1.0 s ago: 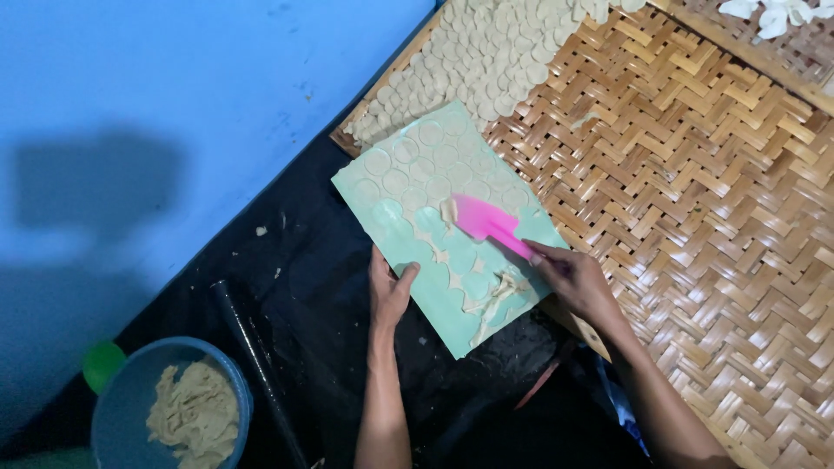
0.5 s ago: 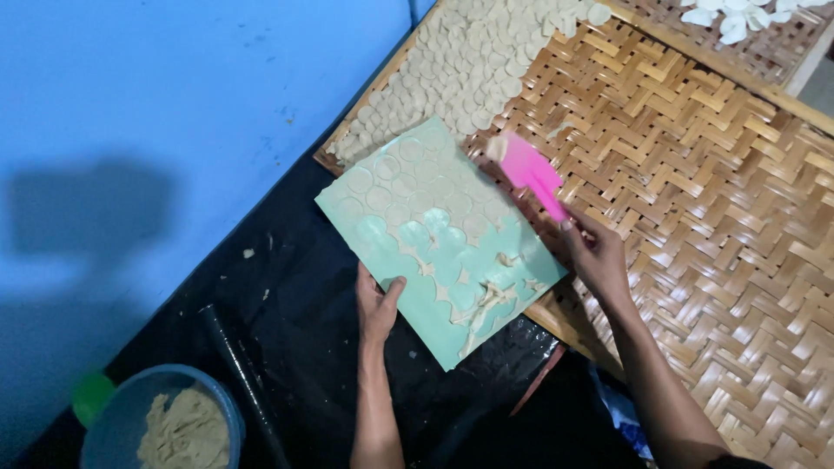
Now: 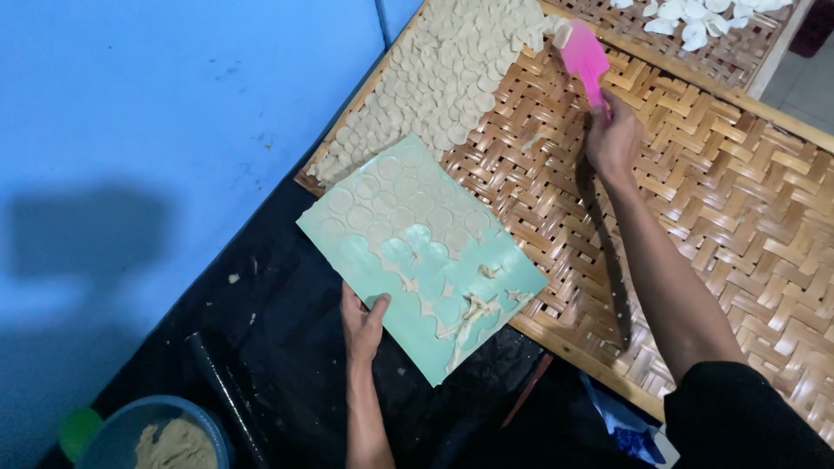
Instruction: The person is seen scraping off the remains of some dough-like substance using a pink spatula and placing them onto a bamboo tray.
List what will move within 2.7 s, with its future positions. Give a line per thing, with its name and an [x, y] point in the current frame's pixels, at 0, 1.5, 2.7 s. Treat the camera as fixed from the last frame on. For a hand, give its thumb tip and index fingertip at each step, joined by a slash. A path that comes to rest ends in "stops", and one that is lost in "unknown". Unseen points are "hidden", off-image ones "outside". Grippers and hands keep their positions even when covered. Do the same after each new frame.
pink spatula: [586, 60] [446, 219] [430, 222]
small round dough piece: [562, 33] [542, 36] [542, 36]
small round dough piece: hidden [405, 208] [393, 221]
right hand: [600, 109]/[605, 90] [496, 262]/[487, 239] [485, 260]/[474, 241]

